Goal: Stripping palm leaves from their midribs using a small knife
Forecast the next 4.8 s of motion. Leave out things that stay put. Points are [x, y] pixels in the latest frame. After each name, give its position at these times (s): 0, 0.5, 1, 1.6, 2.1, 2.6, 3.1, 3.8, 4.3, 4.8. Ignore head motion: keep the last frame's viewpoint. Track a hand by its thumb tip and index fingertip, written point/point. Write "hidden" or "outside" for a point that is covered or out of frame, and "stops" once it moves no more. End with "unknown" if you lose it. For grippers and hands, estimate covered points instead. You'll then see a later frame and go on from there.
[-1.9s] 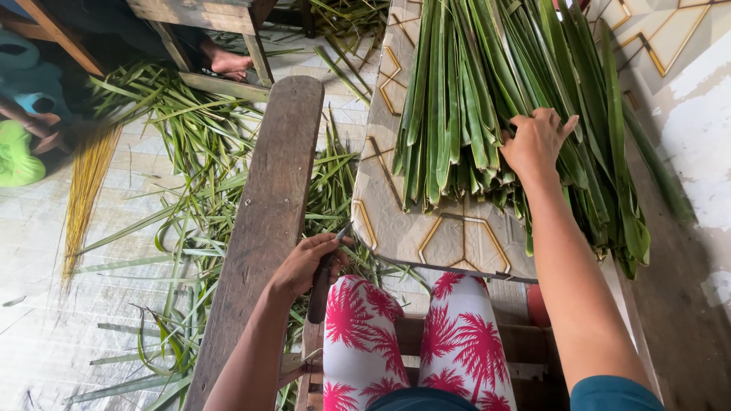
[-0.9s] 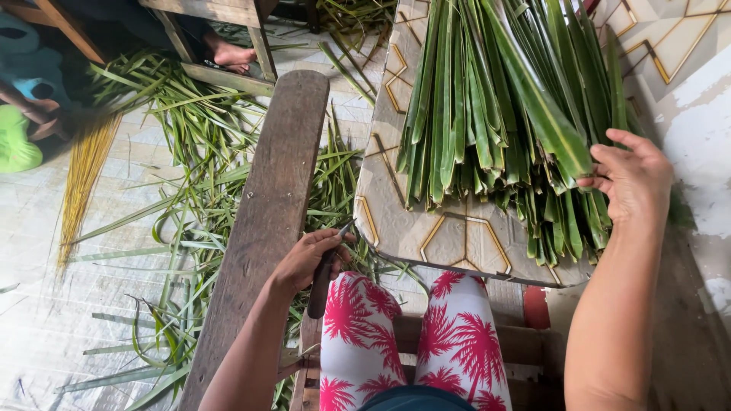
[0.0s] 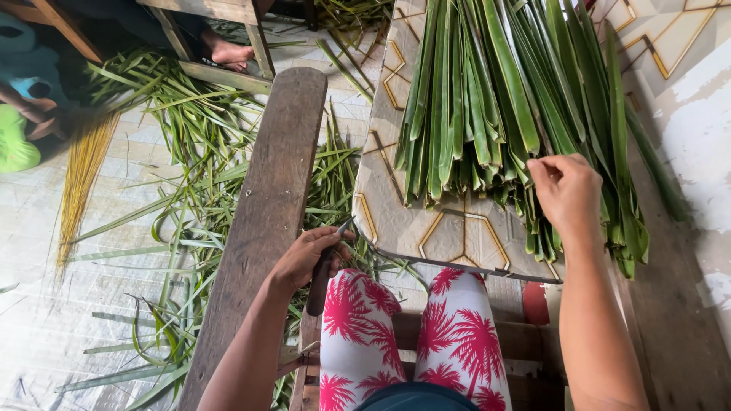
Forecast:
small dark-handled knife: [324, 268] [322, 267] [323, 269] [323, 268] [323, 268] [322, 265] [317, 250] [309, 245] [309, 249] [323, 265]
long green palm leaf: [512, 80] [540, 79] [543, 88] [552, 88] [556, 91] [616, 74] [244, 137] [223, 160] [231, 144] [276, 131]
left hand: [339, 233]/[353, 238] [339, 233]/[352, 238] [338, 235]/[352, 239] [340, 236]/[352, 240] [339, 235]/[354, 239] [339, 232]/[353, 234] [331, 216]/[334, 210] [321, 214]/[317, 225] [306, 206]/[317, 213] [329, 224]/[339, 210]
right hand: [532, 166]/[539, 167] [601, 145]/[594, 135] [616, 170]/[633, 148] [601, 171]/[603, 163] [591, 169]/[609, 164] [633, 152]/[615, 168] [366, 217]/[357, 230] [346, 225]/[350, 240] [351, 214]/[350, 231] [357, 210]/[357, 218]

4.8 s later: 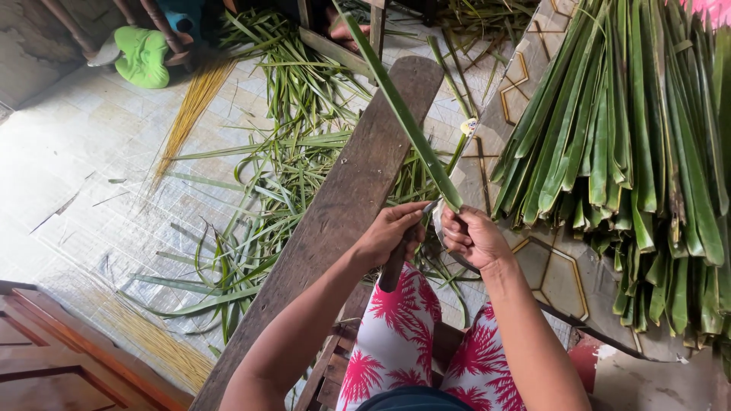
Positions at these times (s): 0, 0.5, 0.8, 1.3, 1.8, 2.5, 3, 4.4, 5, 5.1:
small dark-handled knife: [401, 249] [399, 248] [399, 248] [398, 249] [395, 249] [390, 237] [390, 238] [373, 224] [359, 221] [358, 221]
long green palm leaf: [400, 111] [398, 114] [400, 121] [403, 121] [365, 129] [339, 132] [342, 123] [356, 144] [359, 152] [355, 152]
left hand: [420, 213]/[431, 203] [419, 214]/[430, 202] [420, 214]/[430, 203] [419, 215]/[429, 205] [418, 214]/[428, 208] [406, 203]/[412, 204] [407, 205]/[410, 202] [389, 188]/[393, 184] [381, 194]/[383, 189] [379, 194]/[381, 190]
right hand: [449, 209]/[448, 215] [448, 207]/[447, 215] [447, 205]/[447, 215] [446, 204]/[447, 217] [429, 215]/[433, 230] [451, 224]/[436, 211] [416, 214]/[421, 210] [409, 211]/[421, 198] [410, 215]/[414, 214] [411, 218]/[415, 216]

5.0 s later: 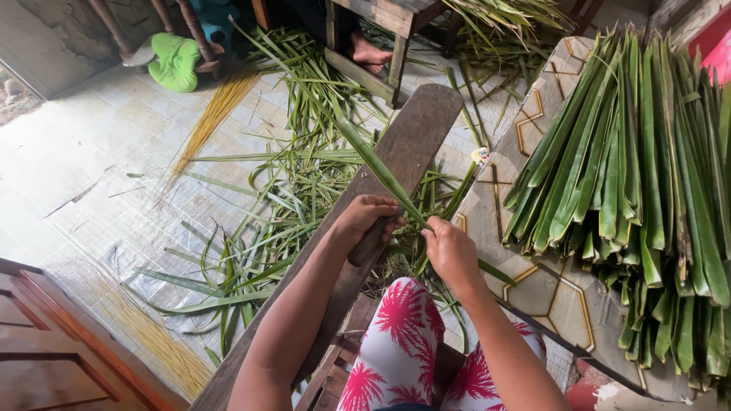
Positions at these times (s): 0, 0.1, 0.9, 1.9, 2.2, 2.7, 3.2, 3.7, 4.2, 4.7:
small dark-handled knife: [373, 234] [372, 234] [327, 214] [273, 208] [258, 205] [278, 201] [382, 226] [335, 203] [320, 204] [383, 231]
long green palm leaf: [379, 169] [376, 168] [394, 218] [513, 281] [542, 279] [526, 218] [410, 188] [458, 183] [423, 221] hidden
thin palm midrib: hidden hidden hidden [364, 219] [397, 238] [449, 139] [377, 134] [349, 204] [326, 181] [378, 129]
left hand: [397, 210]/[399, 206] [395, 210]/[397, 207] [336, 183]/[341, 181] [276, 180]/[274, 177] [247, 183]/[250, 181] [264, 154]/[274, 148] [407, 203]/[402, 209] [332, 175]/[333, 182] [322, 167]/[328, 164] [404, 197]/[407, 198]
right hand: [424, 233]/[427, 233] [424, 236]/[427, 235] [472, 296]/[471, 290] [659, 381]/[654, 354] [655, 370]/[649, 344] [537, 294]/[539, 298] [410, 209]/[411, 206] [450, 197]/[446, 197] [428, 199]/[444, 191] [402, 223]/[398, 218]

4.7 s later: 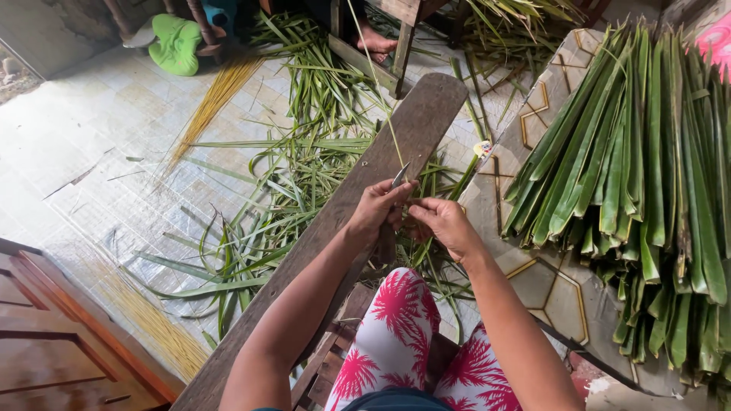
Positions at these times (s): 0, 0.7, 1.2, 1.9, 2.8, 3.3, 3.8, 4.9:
small dark-handled knife: [388, 217] [352, 197] [355, 205] [381, 221] [391, 221] [398, 226] [398, 226] [377, 208]
thin palm midrib: [386, 114] [407, 243] [440, 286] [381, 167] [403, 159] [402, 162] [401, 163] [392, 172]
left hand: [410, 184]/[413, 184] [359, 160]/[367, 156] [372, 172]/[374, 174] [405, 196]/[402, 199] [412, 193]/[415, 185] [418, 201]/[421, 194] [417, 199]/[419, 194] [391, 181]/[392, 175]
right hand: [408, 209]/[403, 204] [497, 335]/[491, 337] [521, 410]/[523, 385] [399, 213]/[403, 213] [428, 197]/[428, 197] [427, 199]/[432, 202] [424, 201]/[429, 204] [416, 208]/[421, 211]

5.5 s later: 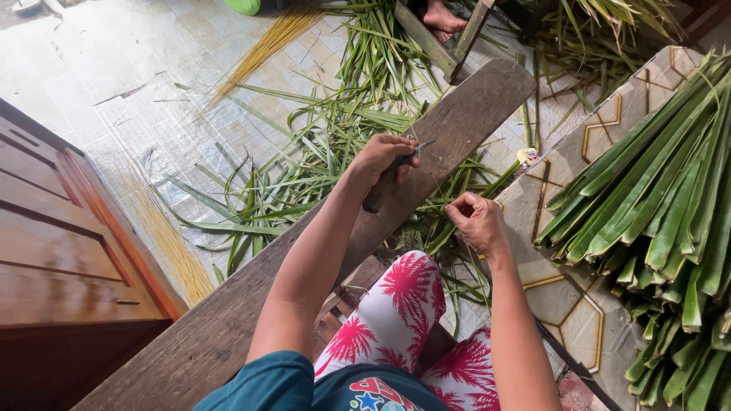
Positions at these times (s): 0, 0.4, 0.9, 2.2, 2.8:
small dark-handled knife: [393, 174] [365, 159] [319, 135] [425, 204] [400, 178]
thin palm midrib: [432, 177] [413, 178] [386, 159] [447, 151] [440, 172]
left hand: [412, 149]/[415, 143] [380, 128]/[383, 123] [320, 101]/[322, 94] [453, 184]/[455, 179] [421, 152]/[423, 147]
right hand: [445, 207]/[449, 207] [442, 214]/[446, 215] [443, 212]/[446, 214] [460, 192]/[462, 196] [451, 197]/[456, 201]

